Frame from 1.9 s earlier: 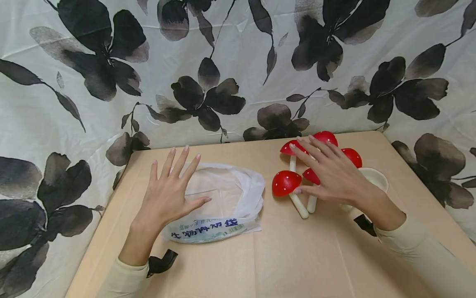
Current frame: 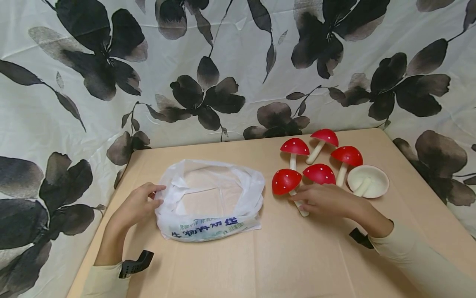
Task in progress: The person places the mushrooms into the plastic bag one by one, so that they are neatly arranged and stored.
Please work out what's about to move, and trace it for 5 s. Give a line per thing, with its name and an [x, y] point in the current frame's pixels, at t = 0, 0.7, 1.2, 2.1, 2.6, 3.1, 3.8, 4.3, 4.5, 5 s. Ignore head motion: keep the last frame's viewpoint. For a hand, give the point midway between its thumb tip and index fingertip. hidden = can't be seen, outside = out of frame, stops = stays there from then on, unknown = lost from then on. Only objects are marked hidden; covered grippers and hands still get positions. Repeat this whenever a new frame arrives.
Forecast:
red-capped toy mushroom: [289, 187] [286, 183] [282, 177] [265, 163] [247, 162] [228, 165] [201, 170] [190, 171] [187, 171] [184, 175]
right hand: [295, 208] [291, 202] [290, 192] [273, 178] [256, 174] [234, 178] [204, 181] [191, 182] [187, 182] [183, 191]

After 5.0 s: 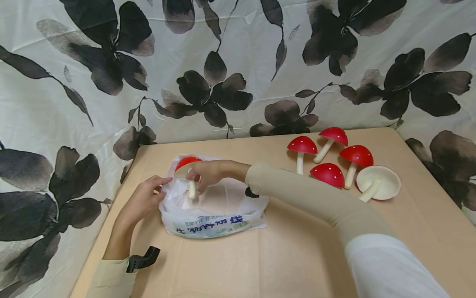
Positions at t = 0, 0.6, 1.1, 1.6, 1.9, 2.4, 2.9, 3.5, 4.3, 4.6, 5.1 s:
right hand: [189, 188] [198, 194] [203, 193] [216, 186] [225, 184] [246, 182] [271, 182] [300, 189] [329, 205] [334, 209] [328, 208]

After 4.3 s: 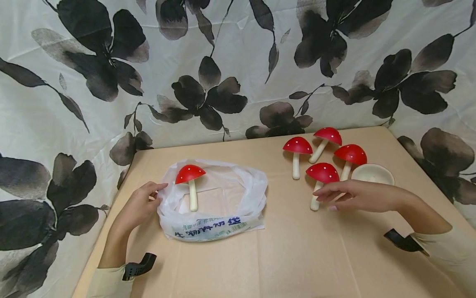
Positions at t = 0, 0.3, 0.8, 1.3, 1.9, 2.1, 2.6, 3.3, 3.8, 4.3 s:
red-capped toy mushroom: [321, 180] [321, 180] [321, 180] [317, 180] [316, 179] [315, 179] [309, 173] [296, 165] [285, 160] [269, 158]
right hand: [325, 204] [330, 208] [324, 206] [315, 200] [316, 194] [316, 191] [312, 185] [300, 175] [289, 171] [271, 168]

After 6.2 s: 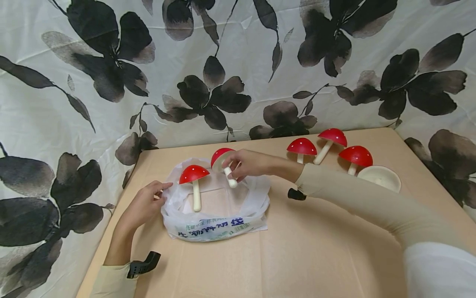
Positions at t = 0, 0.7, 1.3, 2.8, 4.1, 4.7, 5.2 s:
red-capped toy mushroom: [225, 164] [218, 166] [218, 174] [223, 180] stops
right hand: [224, 174] [215, 176] [214, 185] [230, 191] [238, 188] [247, 182] [269, 177]

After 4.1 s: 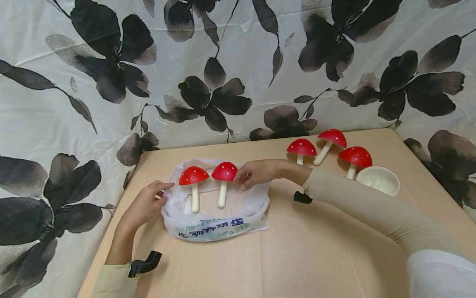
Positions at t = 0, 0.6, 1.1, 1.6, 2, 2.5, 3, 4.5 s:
red-capped toy mushroom: [301, 154] [301, 154] [301, 154] [301, 154] [301, 154] [301, 154] [296, 155] [287, 154]
right hand: [238, 189] [247, 182] [269, 177] [293, 176] [305, 170] [306, 173] [295, 171] [285, 160]

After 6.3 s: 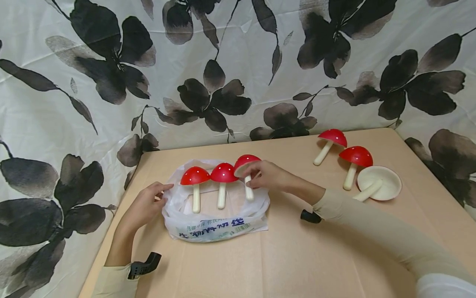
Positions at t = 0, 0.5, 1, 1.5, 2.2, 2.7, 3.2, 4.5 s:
right hand: [243, 182] [237, 186] [236, 188] [238, 190] [247, 192] [260, 182] [281, 169] [315, 159]

